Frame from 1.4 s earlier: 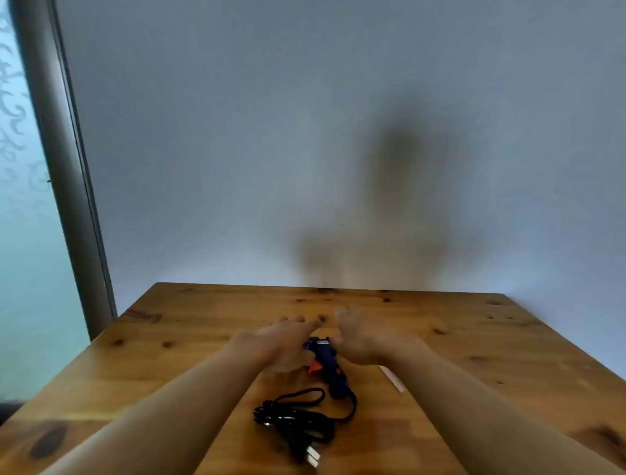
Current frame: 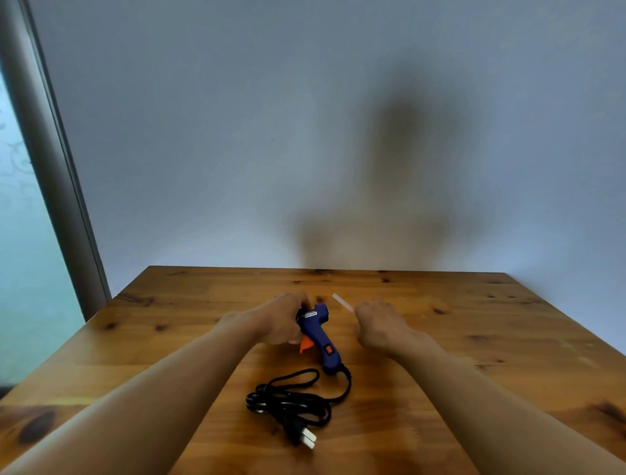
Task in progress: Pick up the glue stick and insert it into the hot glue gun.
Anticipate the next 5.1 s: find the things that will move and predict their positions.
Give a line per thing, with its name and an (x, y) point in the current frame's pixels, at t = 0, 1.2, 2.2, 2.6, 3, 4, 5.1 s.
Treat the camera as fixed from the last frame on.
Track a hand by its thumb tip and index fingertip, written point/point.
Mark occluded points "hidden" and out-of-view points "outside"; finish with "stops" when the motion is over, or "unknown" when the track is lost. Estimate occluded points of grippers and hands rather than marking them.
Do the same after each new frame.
translucent white glue stick: (352, 309) (366, 292) (358, 290) (344, 295) (342, 302) (336, 304) (332, 305)
left hand: (299, 339)/(313, 312) (300, 339)/(312, 311) (300, 336)/(314, 308) (299, 340)/(310, 309) (310, 315)/(302, 324) (320, 315)/(314, 324) (312, 315)/(307, 326)
right hand: (360, 324)/(354, 311) (340, 290)/(342, 305) (335, 295)/(335, 307) (330, 296)/(329, 301) (344, 295)/(350, 303) (333, 298)/(337, 316) (330, 291)/(335, 312)

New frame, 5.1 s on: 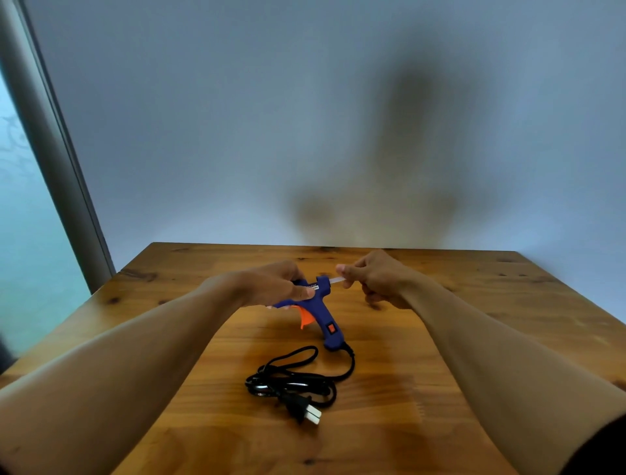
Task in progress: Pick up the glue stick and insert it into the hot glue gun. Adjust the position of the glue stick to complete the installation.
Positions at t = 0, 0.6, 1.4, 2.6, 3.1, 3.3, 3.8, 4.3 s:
blue hot glue gun with black cord: (314, 302) (314, 303) (316, 296) (309, 296) (314, 302) (318, 304) (322, 311) (321, 313)
translucent white glue stick: (337, 280) (337, 282) (341, 269) (341, 267) (341, 275) (342, 281) hidden hidden
left hand: (317, 290)/(311, 301) (318, 292)/(314, 301) (317, 283)/(308, 296) (303, 277)/(313, 287) (310, 290)/(309, 302) (315, 291)/(310, 304) (322, 296)/(320, 298) (319, 294)/(321, 303)
right hand: (335, 266)/(340, 287) (337, 268)/(337, 286) (328, 284)/(336, 301) (306, 278)/(305, 310) (314, 283)/(316, 305) (314, 290)/(328, 304) (322, 306)/(337, 315) (325, 310)/(338, 315)

